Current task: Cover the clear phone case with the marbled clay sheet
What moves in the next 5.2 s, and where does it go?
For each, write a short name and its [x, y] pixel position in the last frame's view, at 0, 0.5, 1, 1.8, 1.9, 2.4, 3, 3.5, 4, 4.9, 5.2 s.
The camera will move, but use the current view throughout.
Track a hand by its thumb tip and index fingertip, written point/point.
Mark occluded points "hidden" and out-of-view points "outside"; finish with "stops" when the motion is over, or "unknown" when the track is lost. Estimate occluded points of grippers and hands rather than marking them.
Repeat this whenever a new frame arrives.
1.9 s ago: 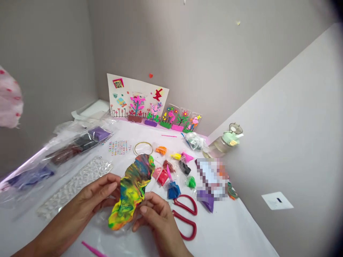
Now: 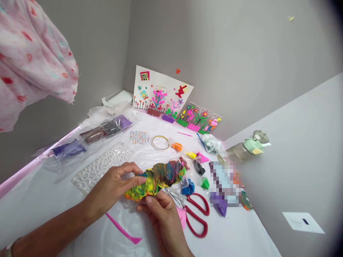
clear phone case with marbled clay sheet: [154, 181] [152, 181] [150, 186] [145, 188] [145, 188] [143, 189] [142, 189] [140, 186] [135, 192] [131, 200] [131, 200]
left hand: [147, 178]/[143, 181] [147, 183]/[147, 180] [147, 178]/[143, 186] [145, 167]/[144, 182] [146, 168]/[144, 180] [145, 173]/[141, 181] [145, 173]/[143, 180] [144, 168]/[141, 176] [141, 163]/[137, 174] [136, 157]/[135, 175] [143, 167]/[134, 174]
right hand: [146, 197]/[142, 189] [144, 199]/[141, 191] [142, 203]/[138, 198] [137, 206]/[133, 205] [137, 206]/[133, 206] [137, 207]/[135, 205] [136, 207]/[134, 207] [148, 196]/[140, 191] [146, 198]/[137, 198] [144, 202]/[136, 203] [144, 202]/[136, 202]

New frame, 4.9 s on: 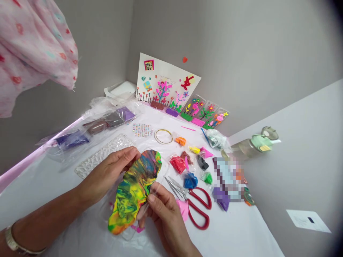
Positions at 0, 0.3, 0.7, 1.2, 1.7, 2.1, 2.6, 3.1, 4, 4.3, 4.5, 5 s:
clear phone case with marbled clay sheet: [135, 191] [134, 192] [134, 193] [135, 192] [133, 196] [132, 196] [130, 197] [131, 193] [164, 169] [162, 170] [166, 168] [165, 171]
left hand: [140, 149]/[138, 167] [147, 159]/[137, 166] [140, 149]/[136, 166] [143, 152]/[140, 166] [146, 158]/[142, 160] [143, 153]/[139, 160] [145, 155]/[139, 166] [145, 153]/[140, 166] [151, 174]/[147, 173] [151, 171]/[148, 166] [154, 177]/[149, 170] [150, 167]/[142, 177]
right hand: [148, 194]/[139, 195] [148, 194]/[140, 194] [149, 194]/[141, 194] [148, 193]/[142, 195] [145, 195]/[138, 196] [146, 195]/[134, 191] [143, 197]/[133, 199] [146, 195]/[133, 193] [161, 188]/[159, 182] [156, 187]/[150, 183] [160, 183]/[154, 178] [157, 185]/[151, 184]

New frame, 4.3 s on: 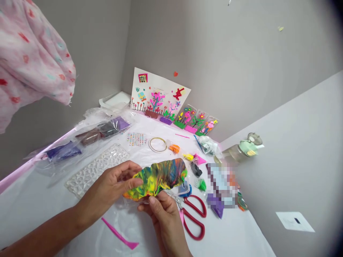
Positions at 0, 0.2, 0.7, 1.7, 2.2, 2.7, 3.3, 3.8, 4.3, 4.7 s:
clear phone case with marbled clay sheet: [155, 180] [160, 178] [158, 181] [154, 183] [151, 184] [151, 183] [149, 184] [147, 187] [146, 188] [147, 184]
left hand: [145, 181]/[141, 176] [147, 188]/[143, 180] [144, 177]/[136, 188] [146, 185]/[145, 181] [144, 181]/[142, 178] [145, 186]/[143, 178] [143, 183]/[137, 189] [142, 180]/[128, 194] [142, 179]/[137, 189] [143, 184]/[142, 183]
right hand: [149, 198]/[143, 194] [154, 193]/[147, 188] [150, 195]/[145, 195] [147, 200]/[142, 203] [144, 200]/[141, 201] [145, 200]/[141, 202] [142, 201]/[135, 203] [139, 204]/[131, 208] [139, 202]/[132, 208] [142, 200]/[136, 205]

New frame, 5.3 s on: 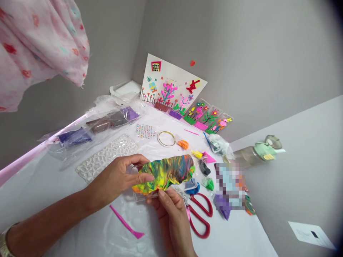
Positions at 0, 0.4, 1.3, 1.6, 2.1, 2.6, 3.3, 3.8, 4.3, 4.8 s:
clear phone case with marbled clay sheet: [163, 176] [167, 175] [173, 172] [173, 173] [171, 174] [169, 175] [168, 175] [166, 176] [168, 175] [164, 175]
left hand: [155, 175]/[152, 172] [153, 173]/[148, 178] [156, 180]/[149, 177] [152, 168]/[143, 179] [152, 166]/[147, 179] [152, 171]/[147, 180] [154, 174]/[150, 178] [156, 173]/[150, 178] [154, 163]/[152, 179] [143, 152]/[152, 171]
right hand: [159, 190]/[154, 191] [162, 190]/[157, 191] [168, 186]/[164, 186] [167, 186]/[163, 185] [164, 189]/[159, 189] [162, 190]/[157, 190] [161, 190]/[158, 191] [158, 191]/[153, 189] [163, 190]/[161, 190] [162, 189]/[160, 189]

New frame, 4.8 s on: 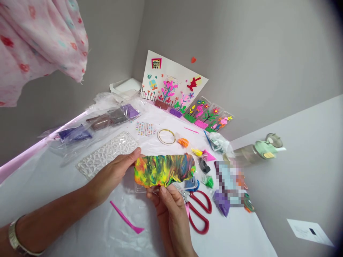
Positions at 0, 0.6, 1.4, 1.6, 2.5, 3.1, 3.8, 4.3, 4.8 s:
left hand: [142, 149]/[152, 168] [150, 161]/[155, 158] [150, 157]/[146, 168] [152, 163]/[149, 170] [151, 160]/[148, 170] [153, 160]/[151, 166] [151, 162]/[151, 171] [153, 162]/[153, 157] [151, 162]/[147, 157]
right hand: [162, 185]/[159, 185] [162, 186]/[159, 190] [157, 191]/[153, 196] [157, 191]/[152, 194] [160, 188]/[157, 189] [162, 187]/[161, 190] stops

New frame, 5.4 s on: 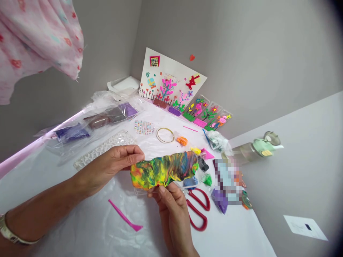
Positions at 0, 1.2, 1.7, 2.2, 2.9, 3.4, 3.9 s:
left hand: [149, 156]/[143, 165] [146, 150]/[140, 168] [149, 157]/[143, 168] [146, 158]/[139, 168] [143, 154]/[140, 166] [139, 153]/[140, 170] [146, 162]/[142, 171]

